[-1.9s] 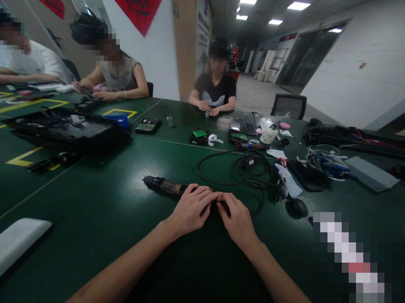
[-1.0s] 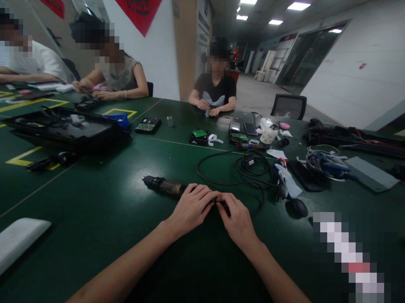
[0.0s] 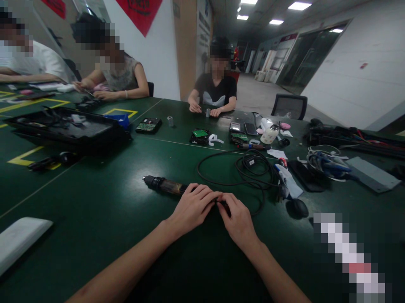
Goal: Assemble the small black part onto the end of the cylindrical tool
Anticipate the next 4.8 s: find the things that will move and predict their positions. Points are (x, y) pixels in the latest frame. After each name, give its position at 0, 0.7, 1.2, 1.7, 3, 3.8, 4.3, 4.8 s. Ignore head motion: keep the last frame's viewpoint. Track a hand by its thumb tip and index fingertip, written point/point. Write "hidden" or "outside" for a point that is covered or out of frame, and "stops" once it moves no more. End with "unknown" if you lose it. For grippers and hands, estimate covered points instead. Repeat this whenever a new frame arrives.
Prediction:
black cylindrical corded electric screwdriver: (178, 189) (178, 189) (178, 190) (129, 173) (155, 184) (160, 183) (172, 195) (172, 195)
small black connector part: hidden hidden hidden hidden hidden (211, 214) (219, 207) (223, 209)
left hand: (213, 202)/(222, 193) (213, 203)/(224, 190) (213, 203)/(217, 200) (163, 169)/(167, 168) (212, 213)/(217, 209) (189, 192)/(189, 183) (206, 205)/(210, 195) (209, 209)/(210, 203)
right hand: (221, 203)/(218, 203) (221, 203)/(217, 202) (220, 202)/(216, 201) (225, 201)/(222, 192) (218, 208)/(216, 207) (214, 212)/(210, 211) (219, 208)/(216, 205) (221, 206)/(217, 202)

